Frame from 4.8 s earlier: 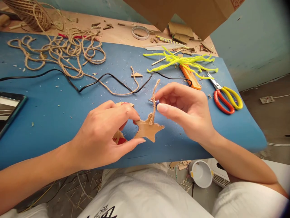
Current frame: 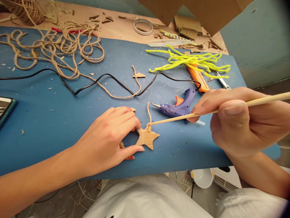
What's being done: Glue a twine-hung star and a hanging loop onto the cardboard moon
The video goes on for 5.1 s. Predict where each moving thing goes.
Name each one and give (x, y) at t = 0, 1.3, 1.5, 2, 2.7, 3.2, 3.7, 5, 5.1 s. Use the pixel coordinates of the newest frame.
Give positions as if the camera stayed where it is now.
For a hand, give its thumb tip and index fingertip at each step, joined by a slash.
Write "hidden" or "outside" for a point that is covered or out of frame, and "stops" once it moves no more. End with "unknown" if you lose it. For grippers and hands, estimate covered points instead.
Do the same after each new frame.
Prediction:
cardboard star: (147, 137) (147, 138) (147, 140) (140, 139) (139, 142) stops
short piece of twine: (150, 115) (150, 115) (147, 114) (136, 118) (132, 123) (132, 123) (133, 121) stops
cardboard crescent moon with red print: (122, 146) (122, 146) (122, 146) (122, 146) (114, 141) (115, 135) (113, 134) stops
blue hot glue gun: (177, 108) (177, 108) (177, 108) (177, 108) (177, 109) (179, 87) (186, 68) (174, 90) (172, 94)
long wooden skewer: hidden hidden (253, 64) (225, 96) (212, 95) stops
left hand: (141, 143)/(134, 136) (141, 144)/(134, 135) (142, 149)/(133, 140) (137, 146)/(125, 143) (129, 152)/(125, 116) (130, 152)/(133, 111) (130, 107)/(127, 109) (125, 108)/(121, 114) (125, 108)/(118, 116)

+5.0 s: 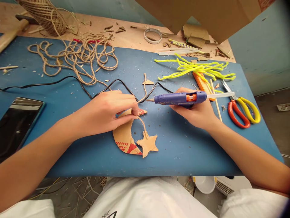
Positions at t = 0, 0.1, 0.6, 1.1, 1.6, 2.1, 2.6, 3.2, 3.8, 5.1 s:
blue hot glue gun: (181, 99) (178, 101) (172, 105) (170, 105) (170, 106) (170, 106) (171, 106) (172, 105) (182, 102) (172, 99)
right hand: (168, 106)/(176, 107) (168, 109)/(172, 108) (169, 113)/(165, 108) (168, 114)/(165, 109) (167, 114)/(165, 109) (167, 114)/(165, 109) (168, 113)/(167, 109) (169, 113)/(169, 109) (174, 111)/(180, 106) (173, 107)/(180, 109)

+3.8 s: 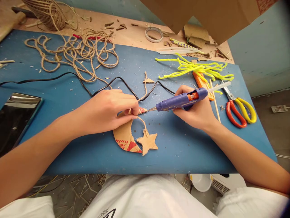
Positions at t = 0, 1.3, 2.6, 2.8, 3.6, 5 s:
blue hot glue gun: (182, 101) (173, 97) (171, 97) (171, 97) (170, 96) (203, 79)
left hand: (136, 112)/(131, 119) (137, 112)/(130, 119) (135, 111)/(129, 118) (137, 112)/(129, 118) (137, 111)/(130, 119) (139, 110)/(137, 108)
right hand: (173, 110)/(180, 105) (173, 106)/(180, 107) (172, 107)/(179, 107) (171, 106)/(176, 106) (171, 106)/(172, 104) (177, 92)/(189, 95)

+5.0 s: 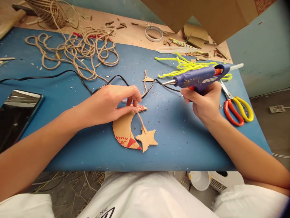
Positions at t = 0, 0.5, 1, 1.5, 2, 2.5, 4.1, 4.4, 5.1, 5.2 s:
blue hot glue gun: (202, 78) (210, 72) (211, 70) (212, 69) (212, 68) (212, 69) (199, 72) (201, 73) (184, 85) (184, 84)
left hand: (138, 107)/(137, 106) (143, 105)/(143, 105) (146, 105)/(143, 103) (146, 105)/(143, 104) (142, 98)/(139, 99) (135, 90)/(130, 89) unknown
right hand: (176, 90)/(187, 93) (182, 83)/(191, 90) (184, 79)/(192, 86) (187, 76)/(194, 85) (185, 77)/(194, 85) (185, 77)/(193, 85) (178, 82)/(186, 86) (179, 84)/(188, 87) (169, 94)/(179, 96) (169, 93)/(180, 96)

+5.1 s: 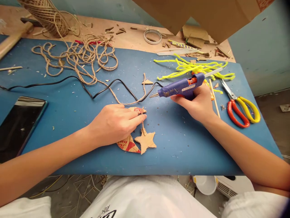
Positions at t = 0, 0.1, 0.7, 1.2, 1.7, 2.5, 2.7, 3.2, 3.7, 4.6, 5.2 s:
blue hot glue gun: (183, 87) (182, 86) (176, 85) (174, 104) stops
long wooden skewer: (215, 99) (215, 99) (215, 99) (215, 99) (215, 99) (223, 48) (194, 41) (178, 25) (205, 48) (197, 64) (193, 66)
right hand: (168, 96)/(178, 98) (168, 96)/(179, 98) (185, 91)/(169, 82) (181, 102)/(170, 99) (207, 88)/(204, 87) (192, 71)/(193, 77) (170, 65)/(171, 72) (171, 61)/(171, 28) (177, 54)/(168, 77) (148, 96)/(152, 106) (147, 96)/(152, 106)

